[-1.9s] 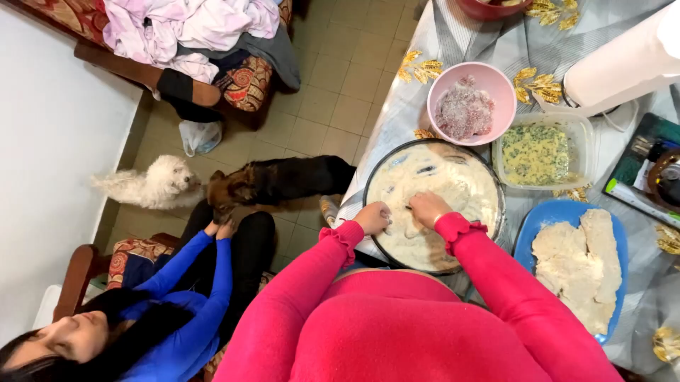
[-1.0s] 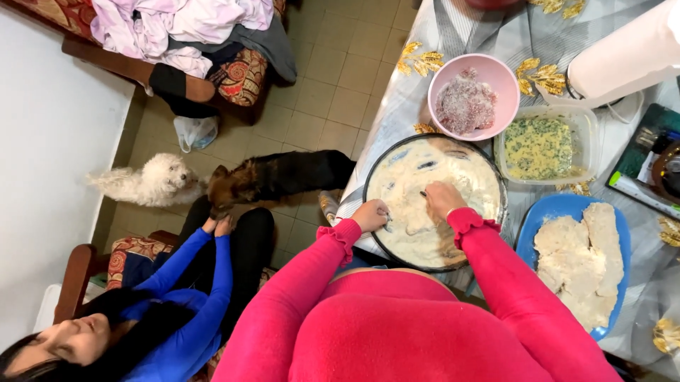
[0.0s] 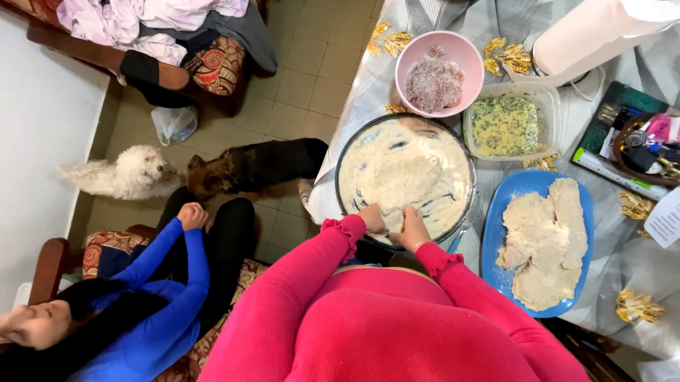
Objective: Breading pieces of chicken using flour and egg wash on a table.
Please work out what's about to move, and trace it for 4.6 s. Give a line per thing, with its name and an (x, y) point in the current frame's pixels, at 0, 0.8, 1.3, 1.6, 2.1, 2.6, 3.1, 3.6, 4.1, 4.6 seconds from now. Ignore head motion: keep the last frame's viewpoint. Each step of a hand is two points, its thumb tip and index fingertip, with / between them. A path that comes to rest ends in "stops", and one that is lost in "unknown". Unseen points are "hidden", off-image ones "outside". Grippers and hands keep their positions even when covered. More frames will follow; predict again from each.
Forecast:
flour-coated chicken cutlet: (402, 183) (402, 183) (402, 183) (402, 183) (402, 183) (402, 183) (422, 168) (429, 162) (415, 160) (415, 160)
left hand: (384, 230)/(376, 221) (405, 222)/(404, 220) (414, 195)/(411, 191) (413, 200)/(410, 184) (392, 187)/(391, 190) (386, 160)/(390, 160) (436, 173)/(448, 155) (441, 170)/(454, 147) (381, 186)/(379, 174) (392, 228)/(388, 220)
right hand: (390, 235)/(404, 213) (409, 226)/(407, 214) (423, 199)/(419, 195) (430, 189)/(428, 190) (428, 182)/(422, 186) (426, 178)/(423, 176) (389, 173)/(393, 148) (390, 175)/(395, 149) (454, 187)/(457, 185) (406, 222)/(411, 199)

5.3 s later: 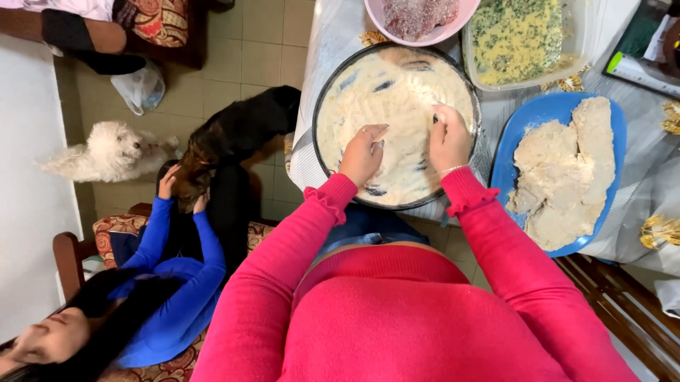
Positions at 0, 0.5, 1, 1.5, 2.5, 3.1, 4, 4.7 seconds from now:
flour-coated chicken cutlet: (402, 129) (419, 110) (417, 108) (420, 117) (389, 128) (389, 128) (366, 116) (373, 107)
left hand: (377, 144)/(386, 126) (449, 103)/(463, 75) (455, 99)/(467, 69) (436, 135)/(445, 106) (362, 151)/(354, 128) (381, 194)/(379, 191) (381, 137)/(387, 109) (392, 136)/(400, 102)
right hand: (440, 119)/(437, 107) (409, 99)/(407, 72) (427, 99)/(448, 81) (431, 113)/(415, 87) (458, 120)/(458, 112) (388, 193)/(387, 177) (333, 130)/(329, 99) (344, 118)/(358, 82)

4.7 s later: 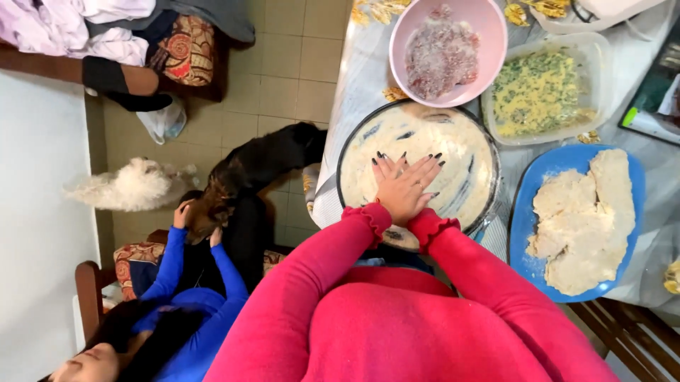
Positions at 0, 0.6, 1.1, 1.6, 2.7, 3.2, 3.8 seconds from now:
flour-coated chicken cutlet: (412, 172) (425, 167) (439, 169) (453, 163) (429, 181) (414, 177) (411, 167)
left hand: (430, 197)/(438, 165) (458, 187)/(467, 154) (449, 196)/(458, 164) (472, 186)/(486, 152) (442, 208)/(452, 178) (431, 203)/(436, 172) (425, 204)/(432, 174)
right hand: (381, 179)/(393, 142) (435, 175)/(422, 151) (443, 192)/(442, 164) (431, 159)/(424, 133) (421, 184)/(402, 163) (416, 188)/(398, 167) (394, 189)/(383, 161)

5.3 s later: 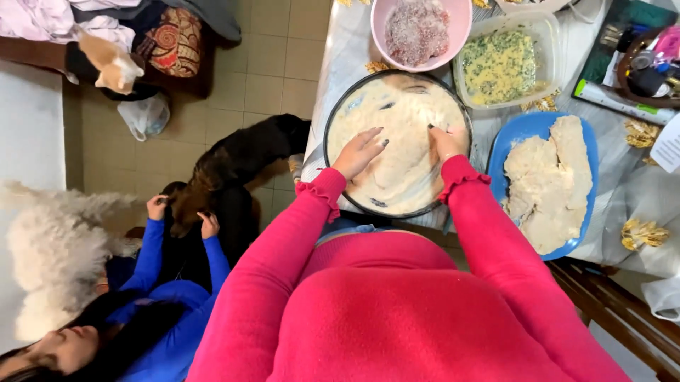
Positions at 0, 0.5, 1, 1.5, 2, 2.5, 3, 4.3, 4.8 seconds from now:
flour-coated chicken cutlet: (404, 149) (407, 150) (416, 149) (415, 144) (421, 146) (422, 147) (415, 145) (553, 216) (547, 198)
left hand: (381, 147)/(380, 129) (375, 152)/(379, 132) (408, 155)/(413, 133) (407, 150)/(402, 143) (384, 148)/(396, 110) (392, 137)/(397, 135) (385, 138)/(394, 126) (539, 203)/(546, 198) (554, 185)/(557, 180)
right hand: (432, 128)/(439, 131) (429, 135)/(436, 133) (430, 149)/(434, 135) (424, 149)/(433, 135) (440, 151)/(446, 141) (450, 148)/(453, 131) (443, 149)/(449, 138) (626, 226)/(625, 216) (608, 185)/(619, 179)

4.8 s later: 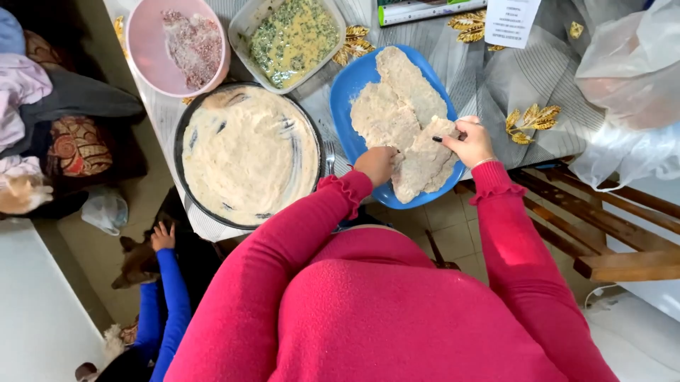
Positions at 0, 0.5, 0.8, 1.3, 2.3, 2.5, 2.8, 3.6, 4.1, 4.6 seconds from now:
small raw chicken cutlet: (197, 48) (197, 48) (197, 48) (197, 48) (214, 76) (207, 78) (177, 100) (224, 172) (212, 152) (283, 62)
left hand: (392, 164)/(397, 156) (375, 144)/(380, 138) (315, 160)/(317, 157) (240, 185)/(243, 179) (221, 183)/(226, 176) (224, 180)/(228, 176) (228, 181)/(232, 175) (245, 185)/(245, 167) (261, 180)/(260, 165) (264, 188)/(262, 177)
right hand: (442, 140)/(451, 129) (459, 114)/(459, 108) (352, 143)/(360, 142) (236, 133)/(244, 132) (207, 56)/(211, 53) (217, 76)/(212, 69) (183, 95)/(179, 88) (177, 182)/(174, 176) (216, 132)/(211, 126) (280, 60)/(278, 59)

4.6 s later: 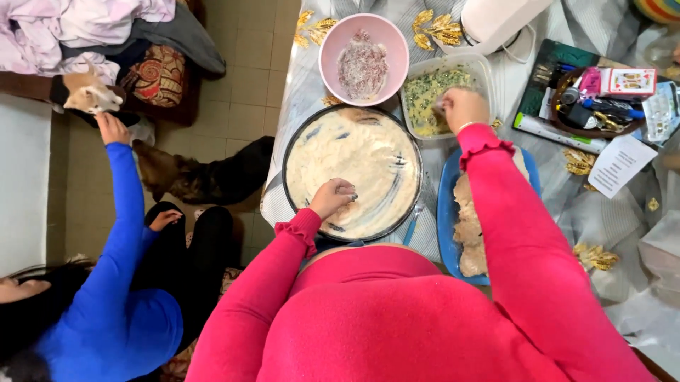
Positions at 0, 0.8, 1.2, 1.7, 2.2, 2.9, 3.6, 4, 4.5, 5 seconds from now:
small raw chicken cutlet: (444, 104) (453, 99) (456, 98) (437, 106) (449, 96) (461, 99) stops
blue-handled fork: (413, 221) (413, 221) (413, 221) (413, 221) (413, 221) (413, 221) (427, 213) (470, 199) (473, 157) (402, 157)
left hand: (352, 198)/(351, 187) (351, 197)/(353, 185) (350, 197)/(352, 186) (355, 193)/(356, 182) (363, 194)/(366, 182) (367, 192)/(368, 183) (411, 137)/(408, 142) (393, 157)/(392, 158) (373, 181)/(379, 183) (390, 169)/(400, 172)
right hand: (445, 101)/(442, 99) (419, 112)/(421, 109) (419, 105)/(420, 102) (448, 93)/(455, 92) (470, 75)/(477, 74) (489, 125)/(492, 125) (420, 226)/(431, 227) (469, 216)/(470, 214) (463, 164)/(454, 169) (399, 175)/(396, 181)

